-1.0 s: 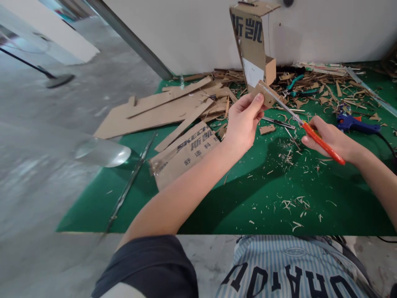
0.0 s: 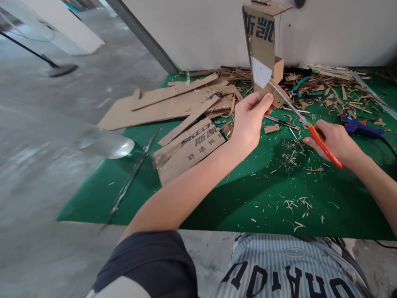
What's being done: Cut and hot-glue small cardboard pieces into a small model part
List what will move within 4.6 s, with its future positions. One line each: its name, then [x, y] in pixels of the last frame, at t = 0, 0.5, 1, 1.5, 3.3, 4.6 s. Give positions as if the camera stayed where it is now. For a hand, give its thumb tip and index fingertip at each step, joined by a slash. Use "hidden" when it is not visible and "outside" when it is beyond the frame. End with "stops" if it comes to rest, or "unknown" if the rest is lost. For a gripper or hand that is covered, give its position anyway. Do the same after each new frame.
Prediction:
scissors with orange and yellow handles: [309, 127] [309, 127] [308, 127] [308, 125] hidden [320, 124]
small paired cardboard pieces: [273, 95] [274, 94] [276, 96] [276, 99] [295, 116] [295, 115]
left hand: [276, 91]/[274, 101] [276, 91]/[273, 104] [277, 93]/[275, 103] [277, 93]/[275, 100] [295, 116]/[280, 117] [293, 108]/[281, 112]

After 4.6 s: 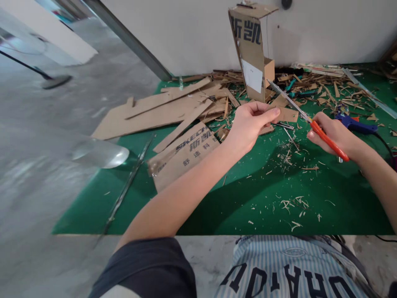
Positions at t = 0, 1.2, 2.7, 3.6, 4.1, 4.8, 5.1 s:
scissors with orange and yellow handles: [311, 123] [316, 114] [316, 88] [298, 98] stops
small paired cardboard pieces: [285, 115] [283, 113] [293, 131] [286, 123] [283, 139] [278, 121] [275, 119]
left hand: [283, 108]/[272, 112] [280, 109]/[270, 113] [292, 130]/[287, 129] [286, 122]/[278, 122] [287, 138]/[279, 139] [280, 123]/[280, 109] [275, 119]/[276, 109]
right hand: [300, 138]/[315, 130] [304, 130]/[315, 130] [294, 98]/[303, 99] [288, 129]/[286, 119] [292, 140]/[283, 136] [297, 139]/[298, 143] [304, 127]/[301, 123]

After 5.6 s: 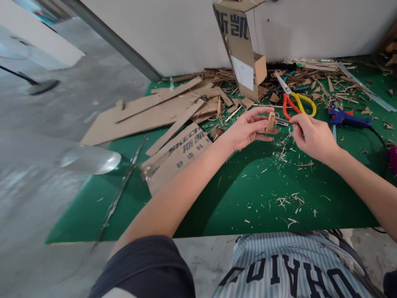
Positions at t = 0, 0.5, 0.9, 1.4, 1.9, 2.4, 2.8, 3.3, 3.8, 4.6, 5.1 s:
small paired cardboard pieces: [270, 123] [272, 129] [273, 129] [272, 132] [273, 128] [276, 122] [276, 123] stops
left hand: [271, 123]/[274, 111] [273, 129]/[277, 119] [275, 130]/[277, 120] [273, 131]/[278, 124] [276, 125]/[277, 121] [277, 126]/[280, 121] [277, 129]/[282, 124] [278, 130]/[283, 123] [279, 128]/[281, 121] [280, 131]/[283, 120] [281, 130]/[285, 121]
right hand: [296, 127]/[290, 124] [292, 129]/[291, 130] [293, 128]/[294, 134] [294, 131]/[295, 138] [296, 127]/[294, 138] [292, 130]/[292, 135] [291, 130]/[296, 133] [290, 132]/[296, 136] [288, 126]/[298, 128] [286, 127]/[299, 128] [290, 132]/[297, 133]

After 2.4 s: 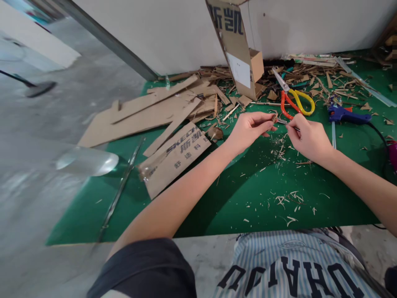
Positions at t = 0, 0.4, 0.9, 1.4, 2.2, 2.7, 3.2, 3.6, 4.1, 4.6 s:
small paired cardboard pieces: [274, 120] [274, 121] [275, 120] [275, 118] [276, 119] [277, 120] [277, 122] [280, 124] stops
left hand: [275, 124]/[278, 118] [275, 127]/[280, 122] [276, 128]/[280, 121] [276, 126]/[279, 119] [277, 128]/[281, 118] [278, 128]/[283, 118] [278, 130]/[284, 119] [281, 132]/[287, 121] [283, 134]/[291, 124] [284, 131]/[285, 102]
right hand: [290, 128]/[291, 133] [289, 127]/[294, 130] [288, 130]/[294, 134] [286, 123]/[296, 125] [284, 125]/[297, 125] [288, 130]/[295, 130] [284, 125]/[297, 124] [283, 125]/[297, 124] [284, 127]/[295, 129] [282, 124]/[295, 124]

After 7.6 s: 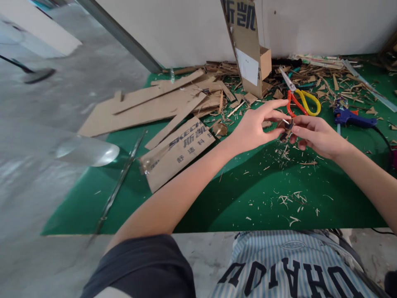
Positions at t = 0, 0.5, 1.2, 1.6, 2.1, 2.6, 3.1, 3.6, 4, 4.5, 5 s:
small paired cardboard pieces: [289, 131] [290, 129] [287, 136] [288, 132] [289, 134] [289, 139] [287, 137] [287, 136] [288, 135] [294, 116] [288, 114]
thin wooden stick: [287, 122] [287, 121] [284, 130] [285, 131] [285, 131] [285, 132] [283, 131] [284, 131] hidden hidden hidden
left hand: [284, 133]/[290, 104] [285, 134]/[290, 105] [279, 140]/[292, 134] [281, 136]/[294, 127] [280, 137]/[292, 131] [279, 141]/[291, 136] [280, 140]/[290, 134] [279, 140]/[289, 134] [279, 139]/[289, 133] [284, 128]/[296, 119] [292, 131]/[288, 136]
right hand: [289, 129]/[287, 130] [290, 135]/[292, 126] [288, 141]/[285, 137] [291, 138]/[287, 130] [290, 141]/[288, 134] [292, 142]/[291, 143] [291, 140]/[288, 140] [291, 141]/[290, 139] [292, 141]/[289, 137] [298, 120]/[293, 116] [307, 118]/[301, 106]

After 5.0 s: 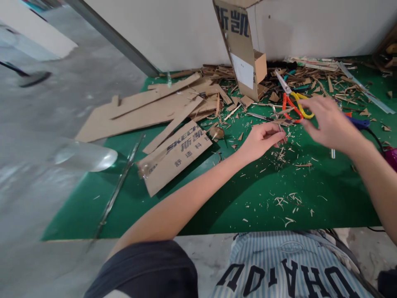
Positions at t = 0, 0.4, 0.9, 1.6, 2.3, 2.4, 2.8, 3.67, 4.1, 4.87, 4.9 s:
small paired cardboard pieces: [282, 118] [276, 116] [263, 113] [261, 114] [264, 113] stops
blue hot glue gun: [351, 123] [341, 118] [338, 114] [320, 128] stops
left hand: [287, 134]/[283, 139] [272, 131]/[271, 132] [270, 127]/[264, 129] [273, 131]/[268, 133] stops
right hand: [301, 122]/[295, 110] [353, 124]/[346, 119] [319, 119]/[319, 122] [304, 134]/[304, 141] [301, 130]/[304, 140] [302, 131]/[304, 140] [301, 130]/[305, 140] stops

